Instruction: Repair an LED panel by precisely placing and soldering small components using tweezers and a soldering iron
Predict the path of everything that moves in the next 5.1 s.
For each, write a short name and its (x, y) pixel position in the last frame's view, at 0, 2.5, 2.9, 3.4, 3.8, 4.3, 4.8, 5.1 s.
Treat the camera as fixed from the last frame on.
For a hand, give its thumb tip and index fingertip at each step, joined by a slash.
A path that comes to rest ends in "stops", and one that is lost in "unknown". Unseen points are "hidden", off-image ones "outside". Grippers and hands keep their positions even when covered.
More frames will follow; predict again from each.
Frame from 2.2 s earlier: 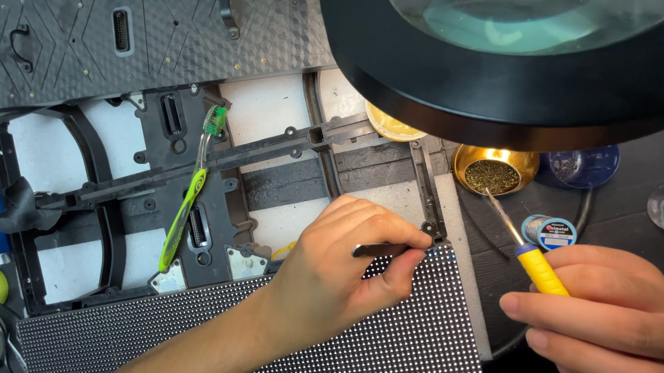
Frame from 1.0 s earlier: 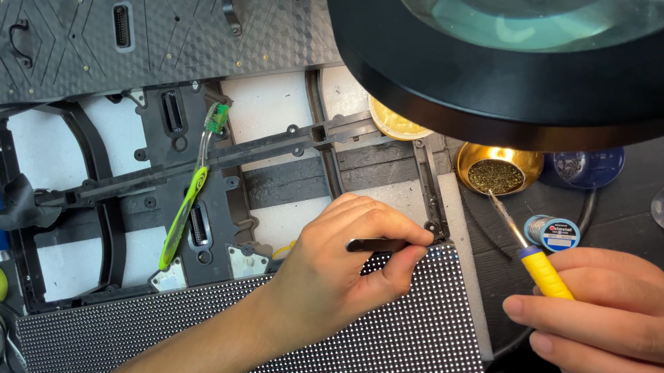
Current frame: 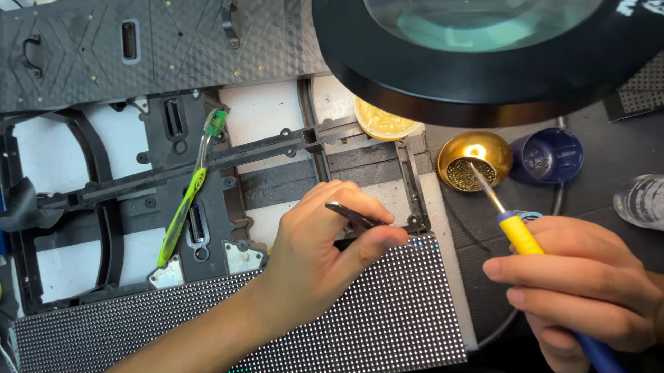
yellow and blue soldering iron: (521, 236) outside outside outside outside hidden hidden hidden
black tweezers: (360, 219) hidden outside outside outside outside (303, 274) (341, 230)
left hand: (397, 240)/(387, 226) outside outside outside outside outside (361, 301)/(353, 279) (381, 243)/(387, 229)
right hand: (565, 348)/(525, 302) outside unknown

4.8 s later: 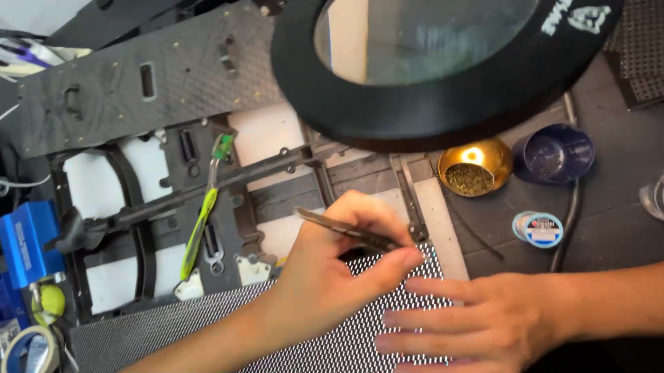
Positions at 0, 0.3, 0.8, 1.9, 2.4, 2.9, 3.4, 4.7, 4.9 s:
black tweezers: (353, 232) (389, 194) (400, 191) (386, 201) (384, 202) (381, 210) (379, 208) (366, 198) (364, 195)
left hand: (411, 260)/(403, 238) (430, 207)/(436, 194) (428, 200)/(444, 187) (403, 206)/(421, 200) (401, 206)/(416, 201) (401, 213)/(412, 209) (400, 213)/(410, 208) (405, 205)/(390, 198) (405, 202)/(388, 193)
right hand: outside/(397, 364) (486, 329)/(415, 322) (491, 308)/(419, 310) (455, 311)/(402, 312) (453, 310)/(403, 311) (451, 313)/(401, 315) (445, 312)/(398, 313) stops

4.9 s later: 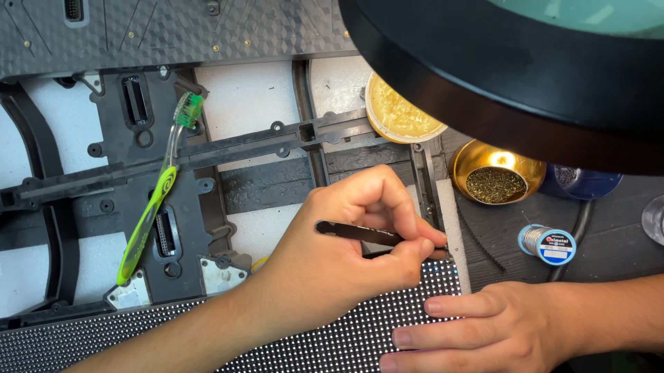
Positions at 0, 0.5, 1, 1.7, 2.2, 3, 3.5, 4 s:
black tweezers: (373, 236) (394, 235) (417, 211) (421, 218) (425, 223) (437, 205) (434, 206) (429, 204)
left hand: (427, 249)/(407, 237) (441, 245)/(421, 222) (460, 229)/(438, 211) outside/(497, 343) (470, 237)/(448, 222) (469, 226)/(456, 208) (466, 225)/(456, 210) (460, 223)/(449, 205)
right hand: outside/(403, 365) outside/(406, 368) outside/(450, 371) (512, 316)/(500, 306) (497, 327)/(503, 315) outside/(464, 367) outside/(462, 364) outside/(463, 365)

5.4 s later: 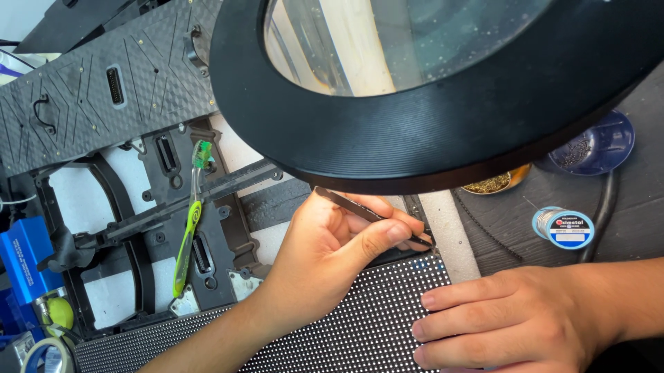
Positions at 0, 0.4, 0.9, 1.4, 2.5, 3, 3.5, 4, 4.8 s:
left hand: (400, 232)/(386, 212) (397, 227)/(387, 210) (400, 227)/(392, 213) (405, 228)/(398, 218) (404, 237)/(392, 213) (405, 239)/(390, 220) (401, 239)/(386, 219) (406, 244)/(395, 227) (404, 244)/(384, 224)
right hand: (494, 371)/(427, 361) (495, 371)/(429, 363) (494, 372)/(429, 360) (491, 369)/(430, 360) (489, 368)/(431, 359) (492, 372)/(433, 362) outside/(440, 369) outside outside

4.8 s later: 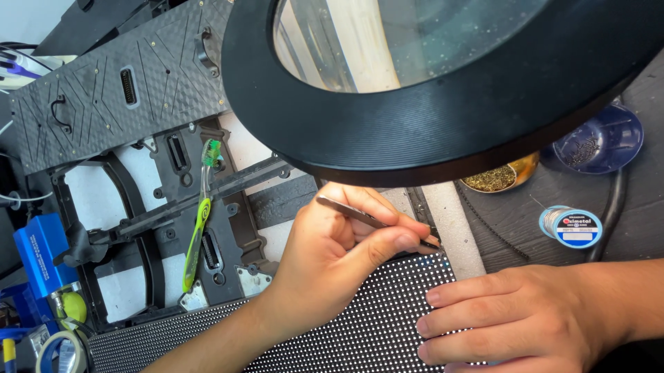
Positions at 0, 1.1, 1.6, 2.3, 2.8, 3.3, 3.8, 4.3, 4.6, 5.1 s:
black tweezers: (376, 223) (387, 291) (373, 222) (385, 219) (384, 219) (383, 219) (382, 220) (374, 219) stops
left hand: (405, 238)/(386, 218) (418, 322)/(409, 306) (405, 245)/(392, 219) (418, 232)/(416, 217) (415, 232)/(414, 215) (418, 235)/(417, 219) (414, 232)/(417, 218) (414, 234)/(411, 226) (412, 236)/(414, 229) (410, 235)/(408, 227)
right hand: (489, 371)/(450, 370) (475, 312)/(452, 296) (484, 360)/(490, 321) (487, 345)/(471, 332) (483, 345)/(471, 332) (481, 346)/(472, 331) (481, 344)/(472, 332) (481, 347)/(469, 335) stops

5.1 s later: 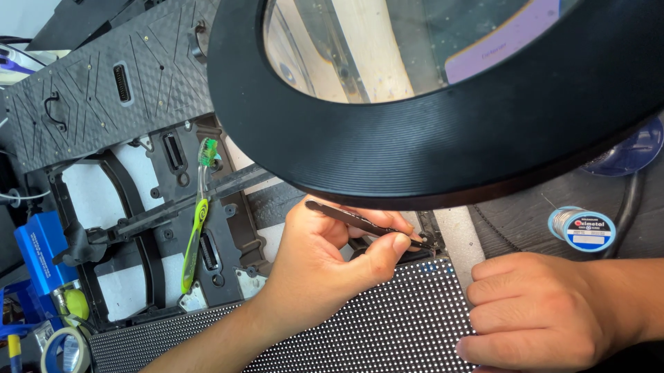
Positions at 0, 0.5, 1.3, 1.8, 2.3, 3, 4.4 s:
black tweezers: (364, 225) (369, 227) (375, 229) (371, 234) (353, 247) (351, 261) (349, 256)
left hand: (404, 242)/(402, 234) (411, 249)/(405, 236) (413, 246)/(406, 237) (408, 249)/(399, 235) (399, 260)/(372, 256) (397, 267)/(369, 265) (398, 263)/(371, 261)
right hand: (474, 362)/(462, 345) (475, 365)/(462, 349) (475, 367)/(462, 348) (472, 369)/(459, 349) outside/(445, 353) stops

